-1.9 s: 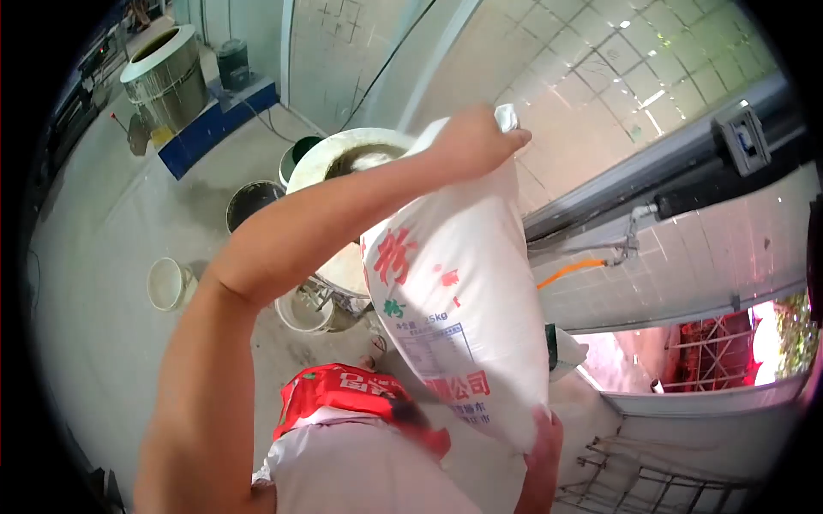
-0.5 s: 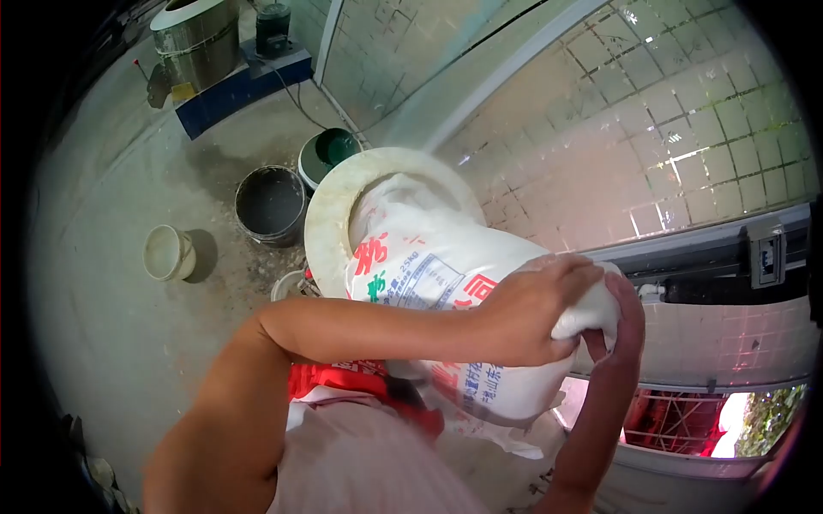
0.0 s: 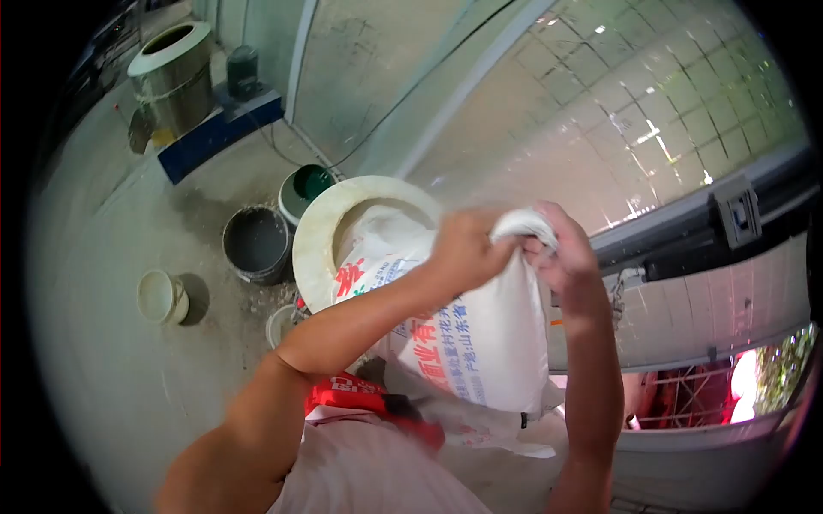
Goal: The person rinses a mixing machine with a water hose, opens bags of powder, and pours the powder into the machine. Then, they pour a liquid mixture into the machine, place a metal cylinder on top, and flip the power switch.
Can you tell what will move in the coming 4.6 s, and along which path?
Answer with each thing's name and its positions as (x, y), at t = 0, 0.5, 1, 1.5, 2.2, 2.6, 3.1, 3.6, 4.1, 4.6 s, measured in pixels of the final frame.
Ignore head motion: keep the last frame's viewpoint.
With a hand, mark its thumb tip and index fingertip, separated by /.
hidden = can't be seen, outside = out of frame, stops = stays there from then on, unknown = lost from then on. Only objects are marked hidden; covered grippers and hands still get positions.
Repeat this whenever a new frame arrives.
white flour sack with red and blue print: (463, 315) (460, 307) (463, 306) (440, 291) (416, 298) (411, 301) (415, 300) (421, 298) (450, 301) (485, 249)
left hand: (515, 235)/(522, 221) (489, 193)/(478, 205) (481, 194)/(473, 193) (446, 172)/(450, 165) (449, 173)/(447, 171) (441, 192)/(438, 183) (434, 186)/(436, 186) (473, 177)/(471, 188) (530, 171)/(521, 186) (548, 50)/(550, 55)
right hand: (545, 203)/(533, 218) (523, 270)/(529, 276) (517, 257)/(527, 269) (515, 229)/(517, 239) (510, 232)/(512, 244) (508, 235)/(512, 249) (507, 236)/(512, 251) (509, 256)/(519, 268) (541, 319)/(539, 325) (619, 222)/(613, 236)

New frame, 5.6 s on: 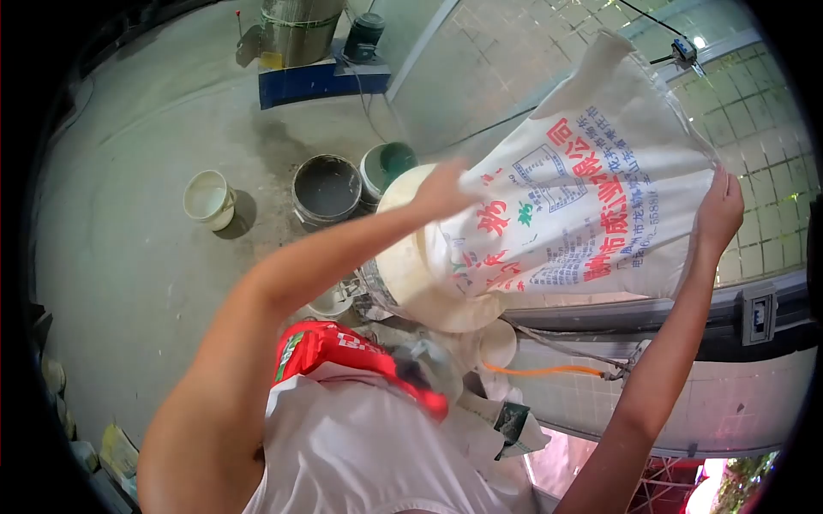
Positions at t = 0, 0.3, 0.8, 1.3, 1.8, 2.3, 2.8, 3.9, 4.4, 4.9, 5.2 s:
white flour sack with red and blue print: (579, 199) (567, 193) (551, 210) (539, 217) (554, 219) (549, 247) (498, 246) hidden hidden hidden hidden
left hand: (484, 198)/(470, 163) (441, 251)/(425, 230) (419, 183)/(413, 169) (415, 173)/(409, 170) (424, 174)/(423, 172) (434, 174)/(434, 172) (317, 134)/(309, 134) unknown
right hand: (722, 166)/(717, 174) (723, 170)/(719, 174) (725, 203)/(721, 198) (726, 197)/(723, 191) (737, 236)/(735, 230) (731, 302)/(729, 299) (651, 309)/(643, 296) outside (190, 425)/(190, 411) (301, 389)/(302, 380) (247, 362)/(249, 359)

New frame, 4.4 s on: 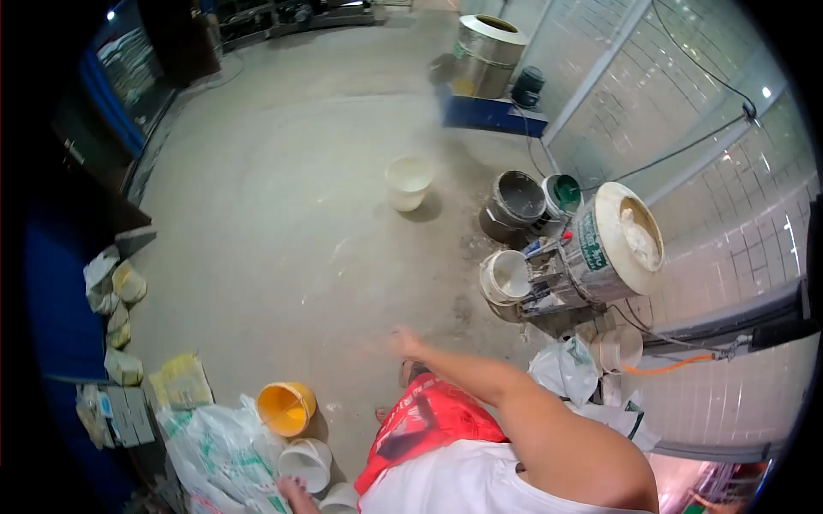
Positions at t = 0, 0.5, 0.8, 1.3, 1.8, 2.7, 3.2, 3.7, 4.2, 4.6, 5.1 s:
left hand: (281, 475)/(281, 472) (282, 351)/(282, 350) (278, 293)/(278, 293) (310, 175)/(309, 174) (296, 205)/(294, 203) (271, 147)/(271, 149) (297, 91)/(297, 92) (289, 91)/(287, 95) (334, 61)/(333, 63) (336, 73)/(337, 76) (313, 80)/(314, 82)
right hand: (389, 348)/(390, 336) (497, 340)/(498, 333) (467, 304)/(466, 303) (440, 324)/(439, 326) (458, 293)/(455, 293) (423, 184)/(420, 184) (408, 146)/(409, 149) (411, 82)/(411, 84) (326, 151)/(329, 154) (336, 158)/(333, 157) (324, 183)/(320, 185)

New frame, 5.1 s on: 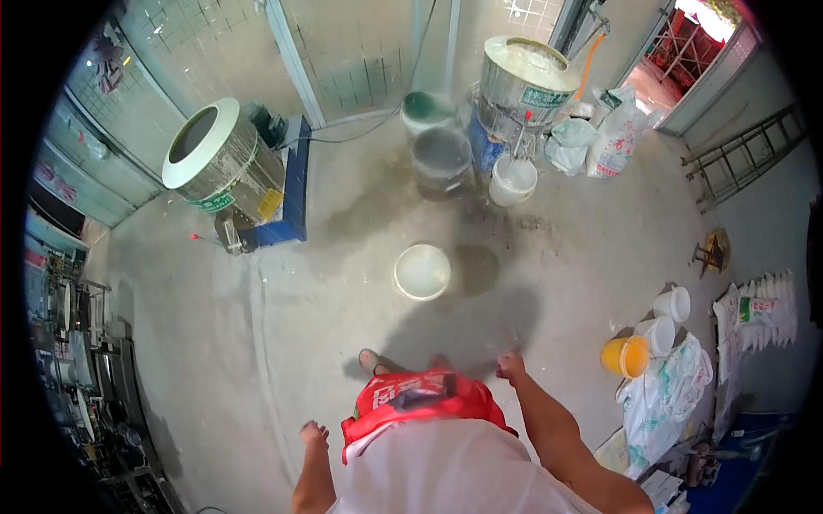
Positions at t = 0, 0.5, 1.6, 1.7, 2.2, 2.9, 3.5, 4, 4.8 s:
left hand: (313, 421)/(311, 420) (310, 385)/(310, 382) (317, 410)/(319, 409) (317, 411)/(319, 409) (310, 408)/(313, 407) stops
right hand: (495, 357)/(496, 362) (498, 336)/(499, 341) (480, 341)/(482, 347) (482, 342)/(484, 347) (490, 348)/(493, 349) (486, 344)/(488, 343) (496, 349)/(495, 350) (493, 346)/(493, 344) (491, 348)/(489, 347)

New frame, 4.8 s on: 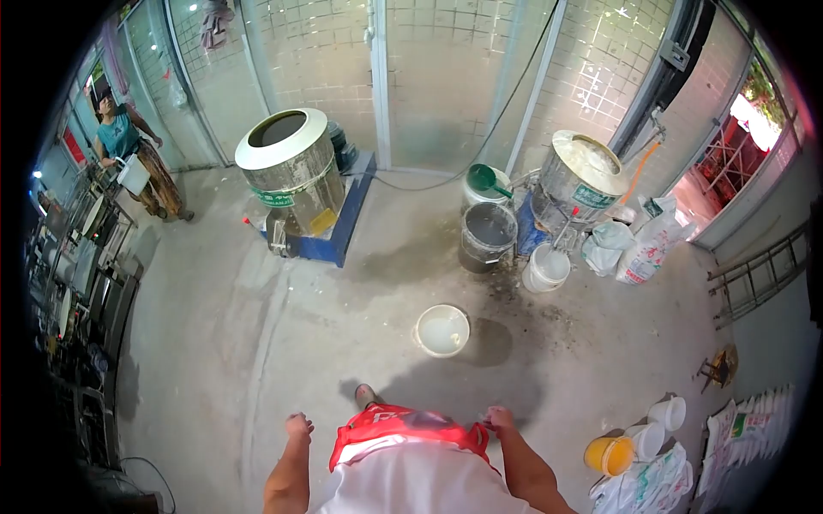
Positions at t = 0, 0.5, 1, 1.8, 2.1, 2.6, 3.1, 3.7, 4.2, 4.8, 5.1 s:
dark grey bucket with wire handle: (489, 234) (489, 234) (489, 234) (489, 234) (489, 234) (489, 234) (489, 236) (493, 232) (529, 233) (555, 176) (558, 173)
left hand: (302, 414)/(300, 413) (302, 426)/(302, 425) (306, 422)/(307, 420) (439, 322)/(437, 321) (470, 271)/(465, 272) (459, 229)/(462, 238) (464, 235)/(462, 241) (477, 269)/(475, 274) (480, 257)/(487, 258) (534, 185)/(535, 183) (532, 191)/(538, 202)
right hand: (489, 411)/(486, 410) (489, 416)/(485, 418) (496, 427)/(495, 427) (581, 375)/(578, 374) (568, 298)/(565, 297) (519, 246)/(517, 245) (495, 234)/(496, 235) (496, 210)/(500, 214) (536, 145)/(541, 149) (600, 109)/(589, 103) (612, 106)/(608, 105)

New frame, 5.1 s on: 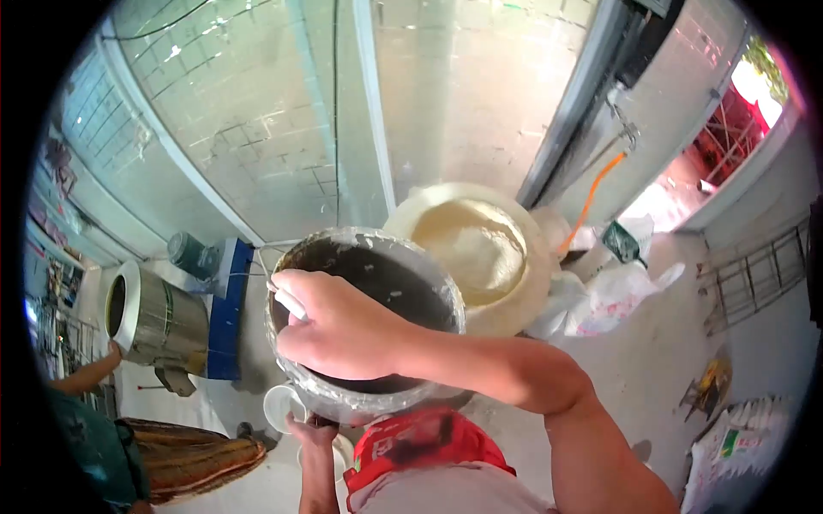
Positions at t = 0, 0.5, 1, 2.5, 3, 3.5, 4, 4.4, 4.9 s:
dark grey bucket with wire handle: (365, 326) (373, 321) (377, 321) (359, 325) (377, 323) (376, 321) (383, 323) (378, 324) (369, 331)
left hand: (289, 412)/(322, 402) (272, 398)/(305, 390) (266, 399)/(298, 391) (264, 401)/(294, 387) (260, 401)/(294, 385) (251, 402)/(284, 389) (261, 400)/(289, 390) (255, 402)/(285, 387) (264, 404)/(285, 388)
right hand: (293, 332)/(294, 315) (371, 286)/(371, 275) (407, 269)/(405, 263) (417, 270)/(393, 233) (422, 273)/(397, 234) (423, 270)/(402, 226) (421, 277)/(406, 247) (415, 286)/(404, 245) (420, 287)/(398, 240)

